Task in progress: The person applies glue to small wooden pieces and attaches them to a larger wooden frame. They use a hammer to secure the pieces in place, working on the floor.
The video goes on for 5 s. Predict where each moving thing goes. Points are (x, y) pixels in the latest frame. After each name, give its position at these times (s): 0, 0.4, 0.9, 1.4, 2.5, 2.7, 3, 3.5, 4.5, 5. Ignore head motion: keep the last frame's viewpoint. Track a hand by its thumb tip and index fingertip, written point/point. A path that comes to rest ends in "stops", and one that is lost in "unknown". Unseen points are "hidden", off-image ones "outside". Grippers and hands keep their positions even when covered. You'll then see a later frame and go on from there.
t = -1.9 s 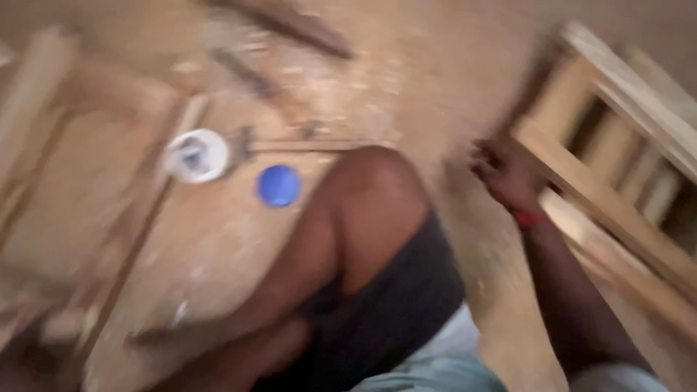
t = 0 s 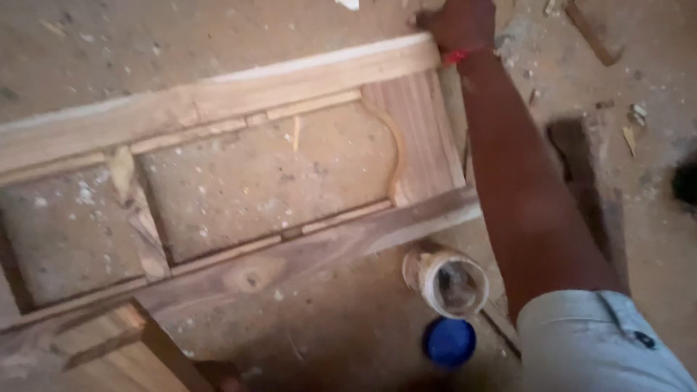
plain orange-brown wooden slat: (136, 365) (206, 327) (157, 326) (139, 384) outside outside (162, 389) (251, 391) (258, 326) (283, 354)
thin wooden glue spreader strip: hidden (469, 9) (355, 265) (324, 336) outside outside (346, 368) (367, 375) (347, 341) (388, 356)
left hand: (234, 372)/(236, 351) (240, 343)/(237, 325) (204, 336)/(197, 283) outside/(207, 356) outside outside/(262, 391) (222, 391)/(216, 367) outside/(281, 386) (295, 358)/(308, 328) (319, 294)/(304, 265)
right hand: (418, 17)/(442, 3) (506, 38)/outside (464, 309)/(474, 240) outside/(378, 346) outside outside outside/(375, 372) outside/(379, 376) (337, 378)/(328, 346) (334, 386)/(328, 358)

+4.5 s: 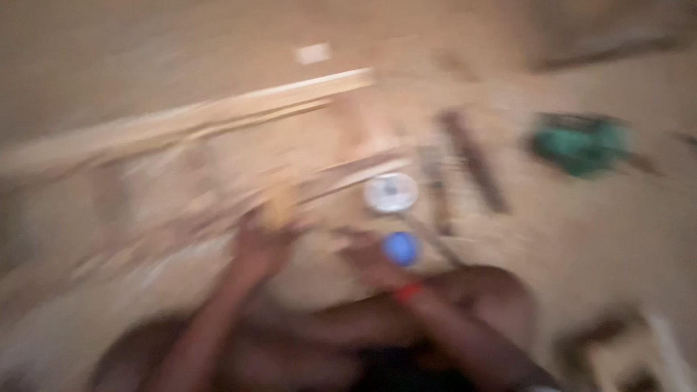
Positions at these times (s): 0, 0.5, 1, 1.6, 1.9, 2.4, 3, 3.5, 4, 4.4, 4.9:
plain orange-brown wooden slat: (279, 205) (294, 220) (310, 235) (294, 217) (289, 217) (252, 212) (233, 212) (234, 213) (273, 222) (268, 219) (220, 195)
thin wooden glue spreader strip: (332, 240) (355, 225) (384, 206) (357, 216) (353, 216) (319, 190) (297, 184) (299, 182) (343, 217) (342, 220) (199, 334)
short thin wood offcut: hidden hidden hidden hidden (407, 202) (410, 206) (315, 253) (346, 228) (459, 79) stops
left hand: (301, 226)/(307, 206) (312, 189)/(302, 182) (335, 250)/(324, 233) (323, 230)/(308, 229) (321, 230)/(307, 230) (287, 214)/(273, 214) (269, 206)/(260, 202) (270, 206)/(259, 202) (302, 231)/(295, 221) (299, 229)/(293, 213) (250, 219)/(223, 195)
right hand: (328, 261)/(321, 248) (325, 246)/(320, 238) (399, 192)/(398, 173) (374, 211)/(375, 211) (377, 207)/(386, 204) (388, 223)/(385, 205) (333, 266)/(341, 253) (366, 227)/(363, 213) (369, 216)/(364, 190) (363, 227)/(368, 214) (360, 221)/(349, 212)

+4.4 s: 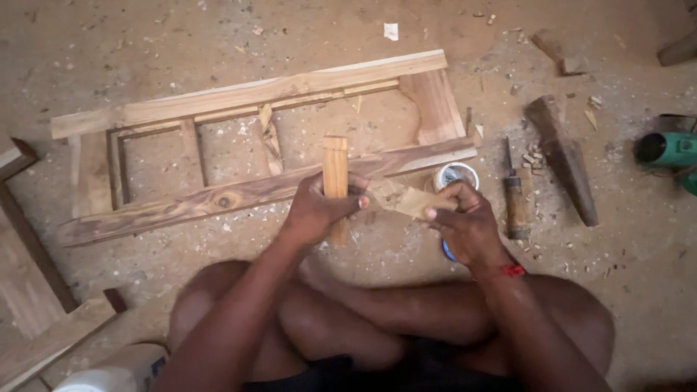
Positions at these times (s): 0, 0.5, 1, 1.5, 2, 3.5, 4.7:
plain orange-brown wooden slat: (337, 188) (297, 157) outside outside outside outside (204, 371)
thin wooden glue spreader strip: (408, 200) (264, 285) outside (73, 388) (100, 367) (252, 308) hidden
left hand: (366, 203)/(361, 186) (323, 184)/(299, 158) outside outside outside outside (210, 386)/(171, 361)
right hand: (430, 211)/(437, 198) (427, 205)/(416, 194) (86, 386)/outside outside (101, 358)/(101, 345) (314, 310)/(275, 322) (340, 345)/(322, 326)

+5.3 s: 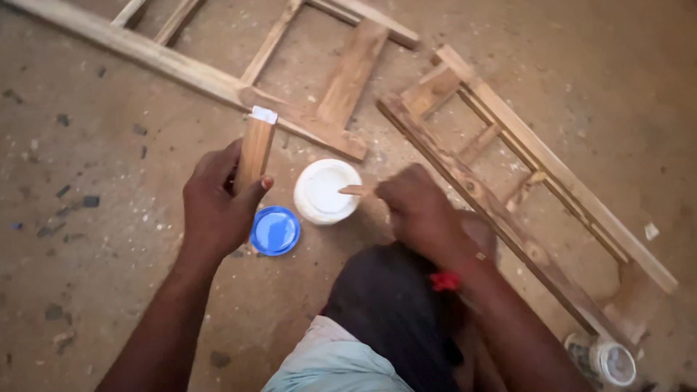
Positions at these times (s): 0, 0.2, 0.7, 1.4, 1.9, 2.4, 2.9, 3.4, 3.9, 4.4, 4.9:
plain orange-brown wooden slat: (253, 166) (228, 181) (254, 172) (321, 126) (476, 154) (651, 205) outside outside (679, 266) (664, 263) (671, 300)
thin wooden glue spreader strip: (362, 191) (318, 184) (377, 187) (439, 212) (523, 235) (621, 301) (675, 354) (642, 356) (631, 355) (613, 355) (660, 383)
left hand: (271, 182)/(249, 143) (253, 194)/(227, 157) (279, 176)/(269, 155) (305, 113)/(305, 103) (439, 131)/(433, 121) (588, 178)/(585, 163) (649, 228)/(646, 216) (648, 237)/(642, 216) (624, 231)/(623, 224) (613, 234)/(609, 224) (625, 301)/(634, 283)
right hand: (397, 208)/(379, 194) (331, 196)/(325, 193) (398, 189)/(391, 176) (454, 226)/(455, 208) (533, 269)/(543, 264) (621, 318)/(636, 314) (675, 380)/(694, 376) (639, 378)/(654, 371) (626, 378)/(636, 370) (614, 374)/(620, 365) outside

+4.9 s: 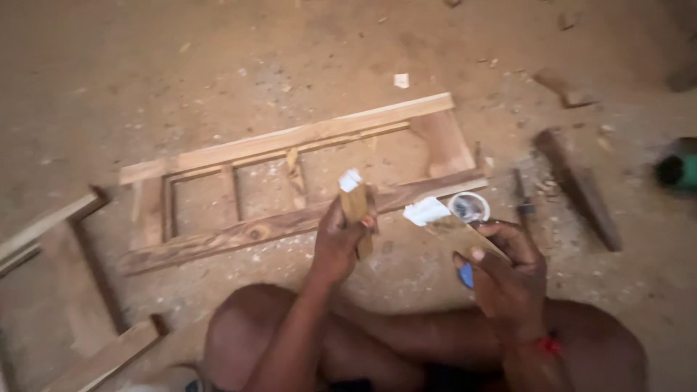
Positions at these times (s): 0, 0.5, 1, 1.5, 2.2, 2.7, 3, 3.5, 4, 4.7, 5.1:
plain orange-brown wooden slat: (356, 209) (399, 246) (399, 212) (389, 196) hidden hidden hidden (391, 195) stops
yellow streaked wooden slat: (295, 179) (295, 179) (295, 179) (295, 179) hidden hidden hidden (395, 193) (418, 213) (418, 222) (413, 228)
thin wooden glue spreader strip: (455, 232) (476, 241) (508, 217) (499, 207) (448, 208) (466, 201) (490, 197) (505, 216) (478, 226) (500, 228) (486, 240)
left hand: (368, 217)/(364, 190) (411, 262)/(418, 232) (405, 226)/(394, 205) (391, 210)/(385, 191) (413, 178)/(395, 166) (440, 173)/(425, 159) (432, 158)/(417, 144) (387, 218)/(381, 192) (418, 241)/(410, 211) (412, 248)/(409, 219) (404, 254)/(412, 231)
right hand: (476, 252)/(478, 232) (486, 249)/(495, 241) (523, 236)/(533, 216) (521, 227)/(526, 206) (474, 233)/(477, 222) (479, 228)/(482, 212) (506, 224)/(510, 207) (523, 239)/(528, 217) (490, 244)/(496, 234) (506, 244)/(515, 231) (498, 253)/(509, 246)

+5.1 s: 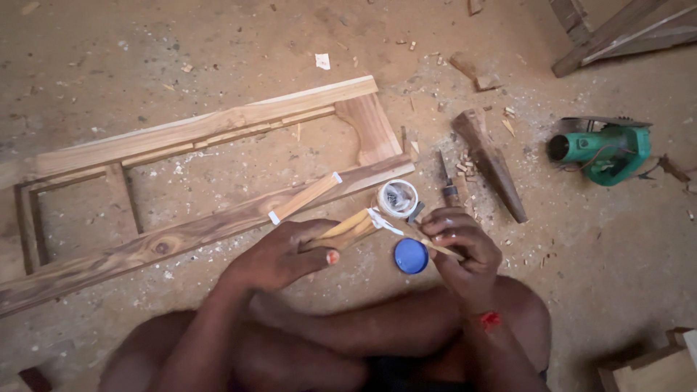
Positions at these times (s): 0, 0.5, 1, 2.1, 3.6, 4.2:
yellow streaked wooden slat: (340, 234) (333, 246) (333, 254) (329, 248) (282, 184) (262, 205)
thin wooden glue spreader strip: (416, 235) (433, 247) (434, 245) (424, 241) (417, 226) (365, 238)
left hand: (333, 259)/(341, 231) (330, 264)/(345, 241) (326, 270)/(342, 249) (318, 259)/(336, 246) (293, 185)/(299, 172) (270, 191)/(264, 185)
right hand: (428, 247)/(438, 240) (459, 248)/(458, 251) (460, 255)/(462, 254) (438, 252)/(446, 247) (432, 243)/(437, 230) (380, 268)/(385, 246)

